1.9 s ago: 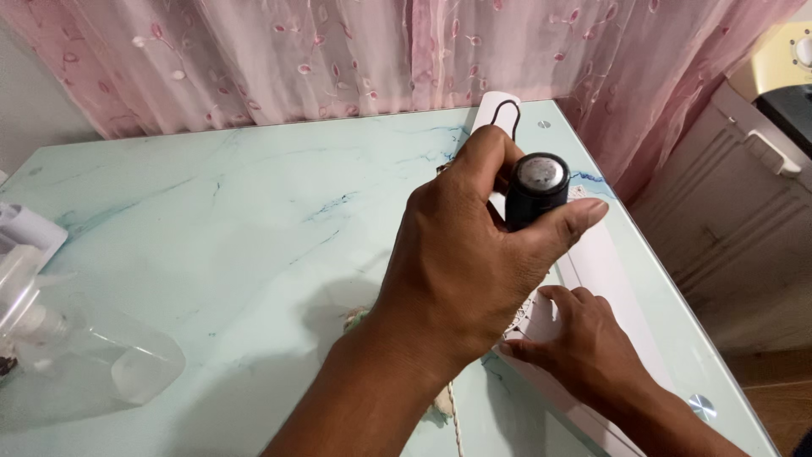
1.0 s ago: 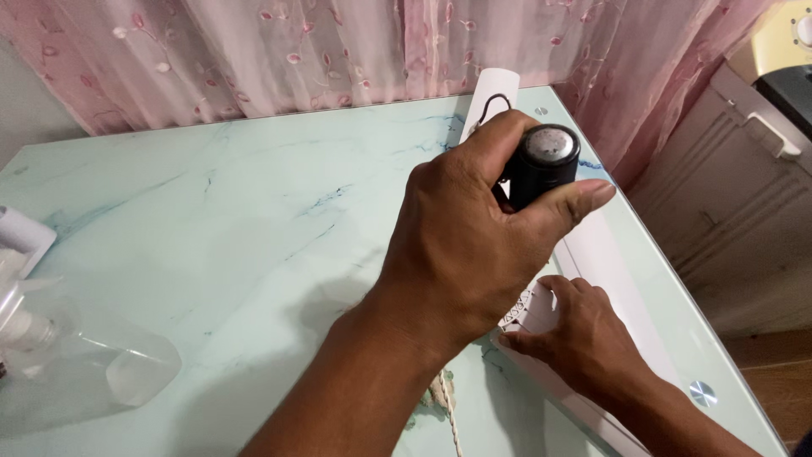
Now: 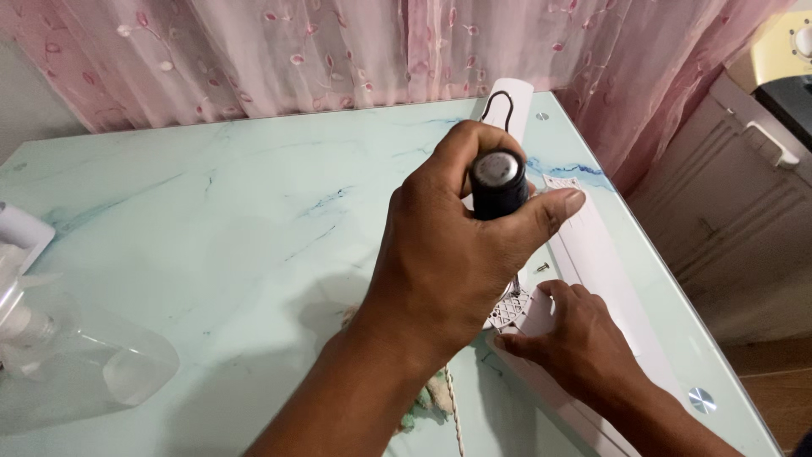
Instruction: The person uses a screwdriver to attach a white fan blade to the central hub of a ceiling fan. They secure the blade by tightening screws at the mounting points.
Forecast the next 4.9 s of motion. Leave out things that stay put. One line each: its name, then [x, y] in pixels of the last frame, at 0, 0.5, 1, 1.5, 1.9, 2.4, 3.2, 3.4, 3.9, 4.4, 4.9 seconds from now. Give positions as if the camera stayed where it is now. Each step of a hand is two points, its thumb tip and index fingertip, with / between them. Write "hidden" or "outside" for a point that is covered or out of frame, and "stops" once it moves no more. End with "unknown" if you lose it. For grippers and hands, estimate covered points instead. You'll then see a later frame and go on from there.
black and blue screwdriver: [499, 190] [497, 181] [466, 200] [484, 218] [478, 193] [471, 188] [499, 193] [478, 197] [496, 189] [490, 198] [516, 184]
left hand: [578, 197]/[525, 181] [517, 194]/[530, 149] [524, 192]/[468, 195] [484, 181]/[504, 174] [533, 187]/[480, 192] [529, 184]/[516, 198] [554, 206]/[504, 170] [546, 205]/[531, 177] [536, 197]/[510, 192] [549, 203]/[533, 150] [545, 198]/[537, 166]
right hand: [498, 344]/[543, 302] [492, 342]/[546, 297] [506, 342]/[545, 305] [542, 293]/[544, 305] [539, 294]/[543, 304] [540, 293]/[543, 302] [538, 291]/[541, 303] stops

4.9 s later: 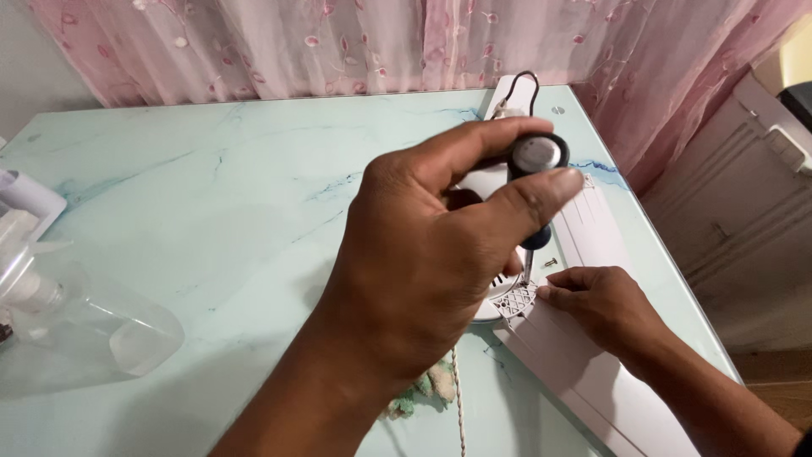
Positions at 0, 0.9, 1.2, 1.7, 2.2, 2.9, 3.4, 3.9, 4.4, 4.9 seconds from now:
black and blue screwdriver: [537, 168] [529, 170] [514, 185] [525, 161] [504, 183] [516, 175] [522, 171] [519, 190] [526, 169] [528, 185]
left hand: [568, 182]/[558, 151] [571, 182]/[543, 165] [593, 174]/[538, 154] [559, 175]/[554, 117] [578, 176]/[526, 152] [577, 179]/[516, 178] [542, 197]/[552, 127] [589, 186]/[517, 181] [539, 199]/[555, 135] [595, 193]/[525, 182]

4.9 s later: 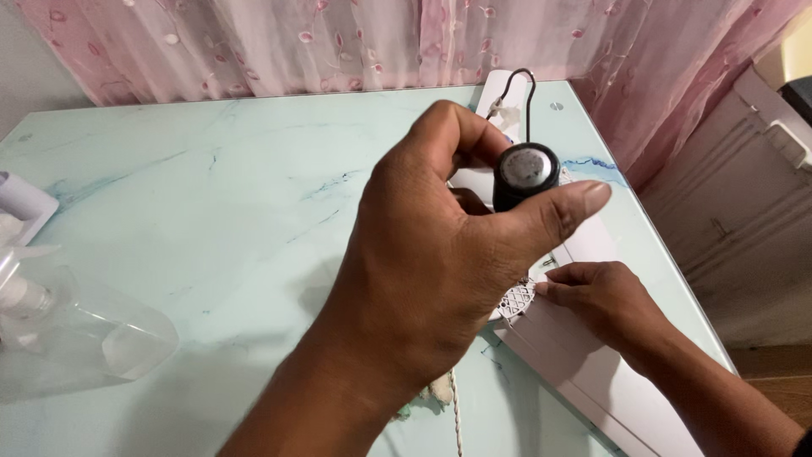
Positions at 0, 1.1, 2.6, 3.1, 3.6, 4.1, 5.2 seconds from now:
black and blue screwdriver: [525, 184] [528, 191] [540, 165] [550, 171] [528, 180] [536, 164] [539, 162]
left hand: [595, 193]/[522, 182] [612, 189]/[524, 172] [574, 182]/[573, 128] [572, 203]/[583, 133] [606, 180]/[530, 164] [545, 200]/[560, 113] [580, 178]/[571, 122]
right hand: [537, 283]/[542, 293] [538, 282]/[541, 294] [556, 283]/[549, 282] [549, 270]/[545, 290] [553, 278]/[544, 278] stops

